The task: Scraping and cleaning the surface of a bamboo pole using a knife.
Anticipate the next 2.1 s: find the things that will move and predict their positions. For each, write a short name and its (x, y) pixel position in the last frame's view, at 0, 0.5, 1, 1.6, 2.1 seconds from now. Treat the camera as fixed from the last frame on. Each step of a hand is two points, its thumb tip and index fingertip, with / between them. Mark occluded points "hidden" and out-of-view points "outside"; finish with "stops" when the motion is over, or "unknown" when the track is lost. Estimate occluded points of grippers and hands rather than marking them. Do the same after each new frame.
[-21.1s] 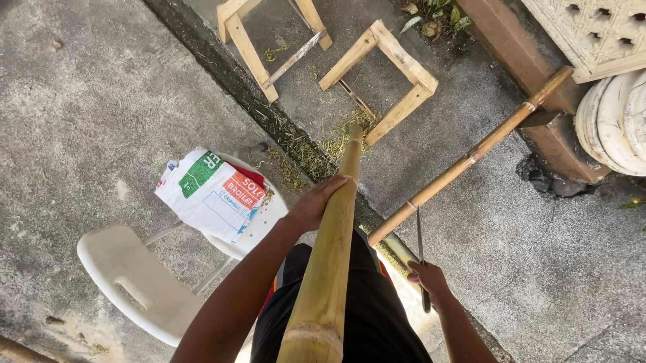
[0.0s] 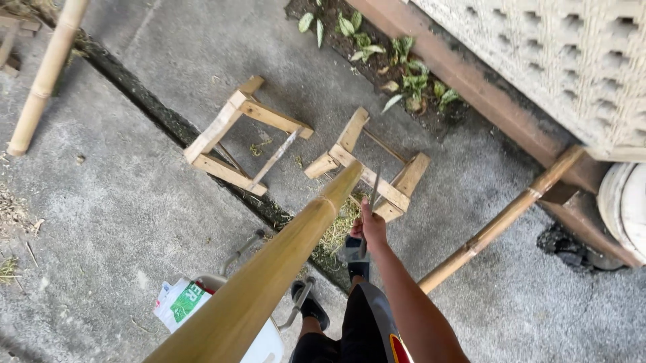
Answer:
yellow-green bamboo pole: hidden (211, 318) outside outside outside
knife with dark handle: (370, 210) (339, 243) (340, 250) (347, 236) (337, 248)
right hand: (364, 201)/(360, 219) (322, 231)/(319, 242) (319, 247)/(326, 258) (329, 226)/(329, 230) (322, 246)/(322, 255)

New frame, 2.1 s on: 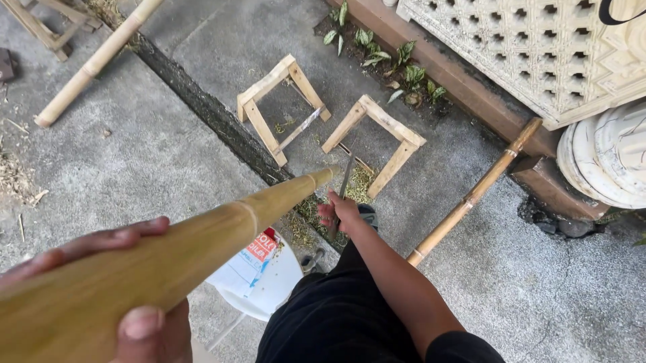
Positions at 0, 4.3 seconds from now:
yellow-green bamboo pole: (207, 242) (261, 85)
knife with dark handle: (341, 196) (373, 214)
left hand: (164, 294)/(87, 271) (254, 50)/(229, 34)
right hand: (330, 191)/(328, 203) (382, 204)/(356, 221)

